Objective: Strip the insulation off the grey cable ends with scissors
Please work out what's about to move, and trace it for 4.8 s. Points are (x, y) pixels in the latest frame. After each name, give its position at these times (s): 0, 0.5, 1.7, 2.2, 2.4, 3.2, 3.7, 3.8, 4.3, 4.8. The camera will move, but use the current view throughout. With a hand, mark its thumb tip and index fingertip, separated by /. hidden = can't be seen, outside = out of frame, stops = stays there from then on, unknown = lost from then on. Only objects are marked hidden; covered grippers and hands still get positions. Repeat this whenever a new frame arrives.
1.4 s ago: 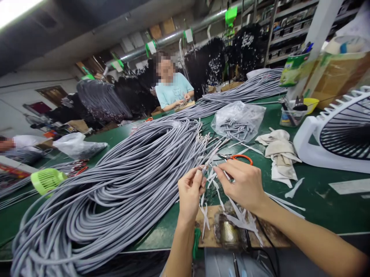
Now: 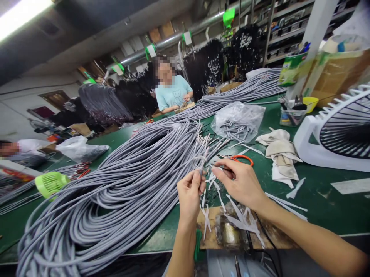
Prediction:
grey cable: (201, 169) (204, 174) (208, 171) (208, 173) (210, 174) (212, 172) (206, 172) (199, 172) (201, 175) (205, 178)
thin dark pick tool: (225, 169) (225, 176) (225, 170) (223, 168) (223, 164) (234, 161) (246, 151) (232, 164) (222, 177) (227, 172)
left hand: (201, 170)/(206, 174) (203, 172)/(209, 182) (207, 171)/(210, 184) (210, 172)/(213, 182) (213, 177)/(214, 179) (211, 174)/(214, 183) (207, 178)/(207, 177) (202, 175)/(201, 175) (202, 178)/(203, 179) (209, 179)/(207, 174)
right hand: (213, 169)/(213, 169) (211, 172)/(214, 182) (210, 170)/(205, 169) (211, 170)/(214, 171) (210, 168)/(215, 174) (213, 170)/(215, 159) (228, 149)/(229, 160) (222, 157)/(225, 169) (213, 172)/(214, 174) (212, 168)/(214, 179)

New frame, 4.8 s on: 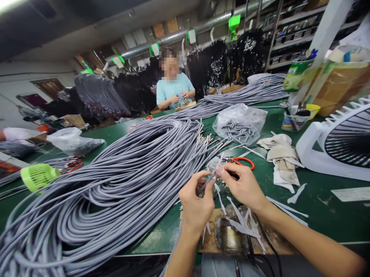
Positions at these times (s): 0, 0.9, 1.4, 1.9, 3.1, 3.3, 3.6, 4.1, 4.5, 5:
grey cable: (208, 179) (215, 176) (207, 176) (214, 180) (211, 180) (204, 175) (204, 178) (201, 178) (214, 175) (215, 184)
thin dark pick tool: (232, 174) (241, 162) (262, 173) (263, 159) (235, 182) (237, 171) (241, 173) (247, 177) (240, 173) (244, 171)
left hand: (212, 181)/(211, 175) (212, 180)/(200, 187) (210, 179)/(195, 171) (220, 183)/(210, 176) (215, 184)/(214, 177) (200, 176)/(209, 184) (204, 174)/(215, 186) (191, 167)/(202, 169) (219, 180)/(217, 168) (219, 184)/(224, 186)
right hand: (217, 169)/(218, 181) (216, 178)/(215, 159) (237, 168)/(243, 160) (237, 158)/(238, 146) (219, 179)/(214, 181) (220, 170)/(219, 175) (242, 152)/(238, 154) (227, 171)/(223, 174) (224, 170)/(219, 173) (223, 170)/(230, 182)

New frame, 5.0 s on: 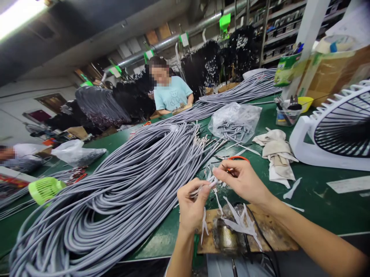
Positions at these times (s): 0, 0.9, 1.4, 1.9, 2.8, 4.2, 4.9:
grey cable: (206, 186) (197, 187) (196, 180) (198, 180) (198, 181) (207, 190) (193, 181)
thin dark pick tool: (232, 172) hidden hidden hidden (224, 187) hidden (229, 171)
left hand: (210, 186)/(216, 187) (201, 188)/(208, 186) (195, 182)/(203, 188) (199, 182)/(204, 192) (199, 181)/(206, 189) (209, 190)/(215, 189) (187, 176)/(196, 180)
right hand: (212, 172)/(221, 183) (204, 179)/(214, 189) (209, 180)/(204, 179) (210, 181)/(209, 188) (210, 181)/(214, 194) (211, 178)/(217, 185) (214, 170)/(220, 177)

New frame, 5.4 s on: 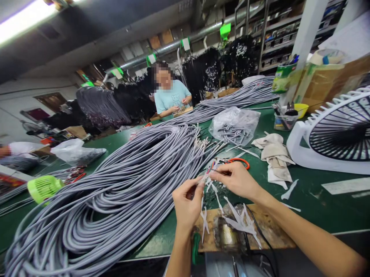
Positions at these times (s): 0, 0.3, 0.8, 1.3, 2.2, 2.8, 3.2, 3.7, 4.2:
orange-handled scissors: (236, 162) (236, 162) (236, 162) (236, 162) (221, 170) (212, 179) (213, 183) (223, 168) (223, 168)
grey cable: (203, 179) (203, 179) (217, 188) (200, 178) (189, 175) (191, 176) (192, 177) (195, 175) (206, 176)
thin dark pick tool: (223, 172) (225, 160) (232, 165) (217, 185) hidden hidden hidden hidden hidden
left hand: (204, 183)/(205, 178) (204, 184)/(206, 179) (217, 193)/(223, 193) (200, 179)/(203, 179) (190, 177)/(195, 178) (195, 179)/(198, 191) (192, 178)/(198, 183) (198, 178)/(200, 177) (208, 178)/(203, 168)
right hand: (209, 174)/(216, 182) (214, 165)/(215, 163) (219, 166)/(226, 174) (204, 198)/(215, 205) (218, 170)/(218, 165) (212, 180)/(212, 178) (211, 180)/(216, 182) (211, 172)/(217, 177) (211, 173)/(218, 172)

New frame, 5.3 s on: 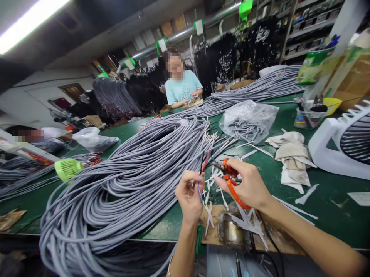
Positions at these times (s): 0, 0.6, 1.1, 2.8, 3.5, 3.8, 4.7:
orange-handled scissors: (230, 180) (221, 187) hidden hidden hidden hidden (252, 160)
grey cable: (200, 175) (199, 178) (165, 251) hidden hidden hidden hidden
grey cable: hidden hidden hidden hidden hidden (223, 175) (213, 170)
left hand: (202, 181)/(202, 183) (202, 180)/(200, 178) (170, 250)/(173, 247) unknown
right hand: (218, 178)/(227, 177) (222, 183)/(225, 187) (242, 166)/(241, 169) unknown

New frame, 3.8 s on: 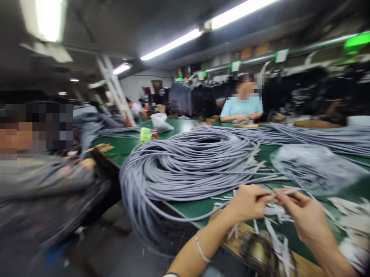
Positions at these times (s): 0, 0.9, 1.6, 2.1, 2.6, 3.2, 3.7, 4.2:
grey cable: (271, 197) (262, 188) (259, 186) (264, 191) (263, 192) (263, 186) (263, 189) (256, 183)
left hand: (276, 198)/(283, 199) (264, 191)/(269, 192) (260, 189)/(262, 187) (264, 194)/(268, 191) (260, 192)/(263, 188) (263, 188)/(265, 189) (264, 193)/(268, 192) (260, 184)/(261, 188)
right hand: (278, 194)/(279, 197) (272, 191)/(270, 202) (275, 193)/(273, 197) (271, 192)/(268, 202) (269, 194)/(266, 201) (276, 191)/(275, 197) (273, 191)/(270, 200) (263, 206)/(257, 209)

